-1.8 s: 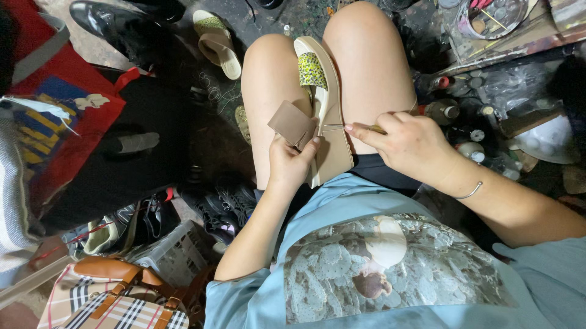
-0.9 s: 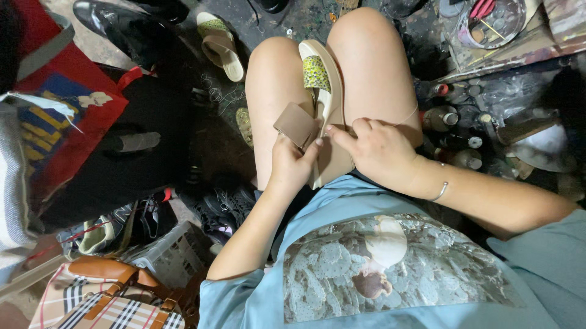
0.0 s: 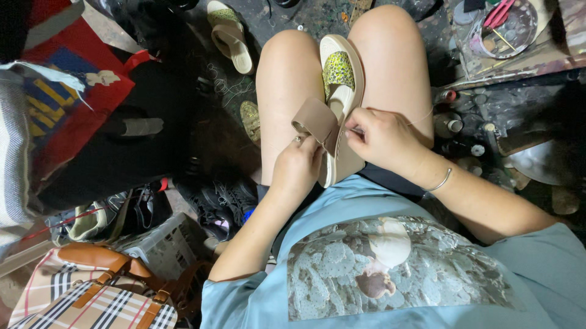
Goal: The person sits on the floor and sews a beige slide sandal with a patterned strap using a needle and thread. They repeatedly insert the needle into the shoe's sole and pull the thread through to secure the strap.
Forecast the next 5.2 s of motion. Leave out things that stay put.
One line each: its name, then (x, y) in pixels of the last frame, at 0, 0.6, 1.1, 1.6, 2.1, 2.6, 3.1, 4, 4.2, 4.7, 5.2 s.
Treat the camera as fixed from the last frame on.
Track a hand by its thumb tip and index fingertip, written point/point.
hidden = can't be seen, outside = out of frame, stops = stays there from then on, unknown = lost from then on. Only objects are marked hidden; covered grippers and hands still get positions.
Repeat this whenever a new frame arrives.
wooden-handled sewing awl: hidden hidden (417, 134) (416, 137) (415, 143) (425, 147) (432, 143) (368, 141) (428, 144) (424, 137) hidden
pale sewing thread: (421, 119) (417, 119) (419, 118) (420, 118) (415, 120) (413, 118) (416, 117) (351, 141) (348, 140) (346, 138) (399, 116)
left hand: (322, 149)/(318, 145) (307, 130)/(307, 132) (314, 143)/(318, 136) (314, 143)/(320, 131) (318, 147)/(320, 139) (321, 152)/(323, 146) (321, 152)/(325, 143) (309, 150)/(304, 139) stops
right hand: (348, 133)/(352, 125) (350, 133)/(355, 132) (352, 139)/(352, 135) (357, 143)/(352, 136) (352, 138)/(355, 134) (362, 143)/(356, 138) (364, 141)/(354, 135) (361, 147)/(363, 139) (354, 143)/(357, 139) (356, 144)/(349, 133) (465, 82)/(471, 75)

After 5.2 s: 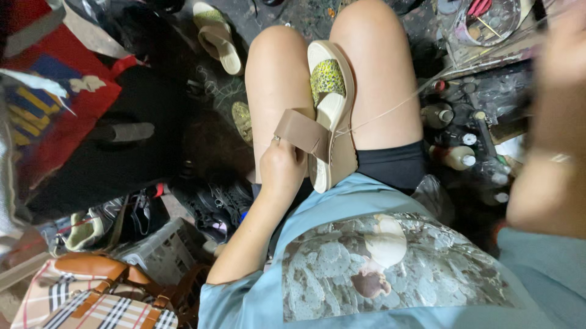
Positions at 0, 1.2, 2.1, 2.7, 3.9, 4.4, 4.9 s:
wooden-handled sewing awl: hidden (415, 133) (406, 119) (381, 134) (368, 136) (352, 130) (371, 128)
pale sewing thread: (389, 110) (259, 136) (347, 132) (347, 132) (347, 132) (349, 131) (290, 144)
left hand: (302, 145)/(295, 139) (212, 112)/(221, 124) (323, 135)/(317, 120) (317, 136)/(327, 114) (315, 136)/(329, 118) (269, 126)/(265, 120) (285, 152)/(285, 147)
right hand: (453, 72)/(458, 65) (342, 125)/(342, 125) (379, 122)/(379, 98) (385, 145)/(364, 133) (369, 150)/(346, 131) (356, 136)/(347, 127) (347, 132)/(350, 130)

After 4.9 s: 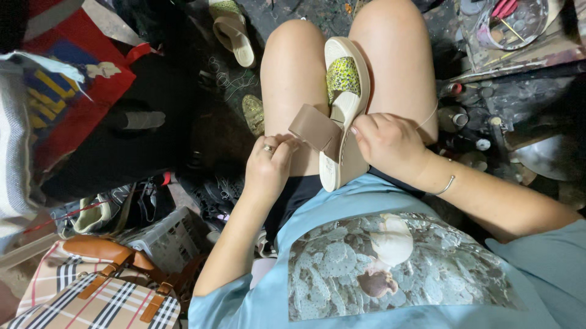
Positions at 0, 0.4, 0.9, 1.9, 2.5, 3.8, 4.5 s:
wooden-handled sewing awl: (381, 128) (398, 128) (420, 127) (435, 143) (437, 141) (427, 148) (404, 154)
pale sewing thread: (299, 140) (426, 115) (428, 113) (428, 113) (427, 112) (351, 136) (357, 124)
left hand: (292, 148)/(293, 143) (297, 147)/(299, 149) (316, 135)/(323, 124) (320, 145)/(323, 141) (323, 143)/(325, 137) (308, 145)/(301, 133) (313, 146)/(305, 137)
right hand: (357, 131)/(360, 129) (358, 136)/(354, 130) (358, 134)/(353, 127) (362, 131)/(365, 129) (366, 132)/(361, 126) (349, 151)/(361, 142) (367, 116)/(371, 106)

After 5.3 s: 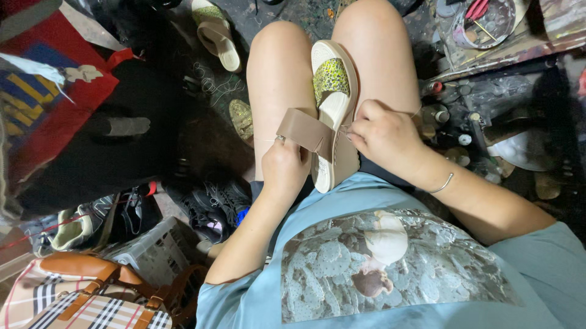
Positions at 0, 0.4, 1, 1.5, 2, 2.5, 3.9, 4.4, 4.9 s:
wooden-handled sewing awl: (352, 133) (362, 126) (360, 137) (358, 128) (411, 148) (478, 70) (409, 131) (416, 115) (385, 122)
pale sewing thread: (344, 131) (346, 129) (346, 132) (346, 129) (341, 131) (390, 101) (255, 136) (346, 128) (339, 125)
left hand: (306, 149)/(298, 141) (304, 150)/(297, 142) (305, 151)/(298, 140) (305, 151)/(298, 142) (305, 148)/(296, 142) (304, 150)/(296, 144) (207, 110)/(216, 121) (208, 96)/(214, 99) (327, 132)/(323, 112)
right hand: (351, 137)/(356, 136) (361, 129)/(365, 123) (352, 142)/(360, 133) (361, 128)/(363, 124) (345, 139)/(350, 137) (443, 89)/(442, 81) (345, 127)/(349, 127) (366, 141)/(370, 125) (376, 128)/(376, 107)

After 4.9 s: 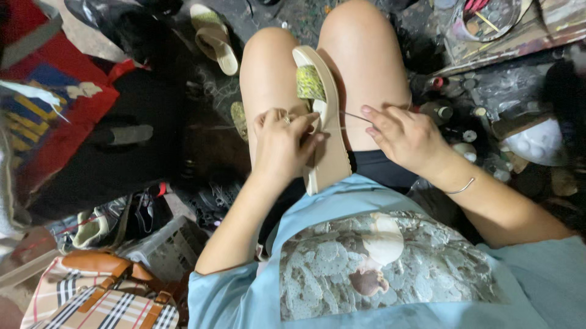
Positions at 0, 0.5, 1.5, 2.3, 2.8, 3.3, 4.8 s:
wooden-handled sewing awl: (377, 123) (368, 128) (369, 131) (352, 131) (315, 125) (351, 118) (402, 127)
pale sewing thread: (333, 128) (333, 128) (333, 128) (333, 128) (278, 99) (276, 98) (310, 115)
left hand: (320, 135)/(315, 116) (313, 138)/(307, 119) (315, 137)/(312, 115) (312, 133)/(310, 121) (308, 133)/(304, 131) (308, 129)/(302, 128) (301, 113)/(299, 114)
right hand: (369, 129)/(366, 108) (368, 137)/(346, 127) (370, 142)/(347, 128) (356, 145)/(338, 130) (338, 133)/(342, 127) (340, 136)/(342, 129) (337, 126)/(337, 123)

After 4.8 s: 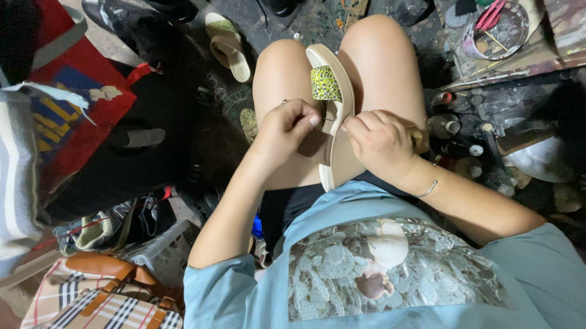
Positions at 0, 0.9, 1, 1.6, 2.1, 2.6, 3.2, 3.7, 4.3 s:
wooden-handled sewing awl: (414, 136) (424, 142) (423, 145) (458, 145) (454, 153) (425, 143) (419, 144) hidden hidden
pale sewing thread: (326, 120) (329, 115) (330, 116) (352, 124) (350, 131) (314, 114) (310, 113) (390, 97) (365, 125)
left hand: (315, 118)/(313, 119) (321, 123)/(326, 111) (322, 123)/(327, 111) (319, 116)/(321, 108) (303, 111)/(295, 109) (294, 111)/(289, 109) (296, 110)/(290, 110) (297, 109)/(291, 109) (292, 104)/(285, 105)
right hand: (350, 132)/(350, 129) (356, 130)/(357, 128) (357, 129)/(355, 126) (381, 130)/(384, 130) (366, 183)/(382, 142) (348, 137)/(352, 130) (349, 136)/(349, 133) (452, 88)/(455, 79) (394, 127)/(398, 128)

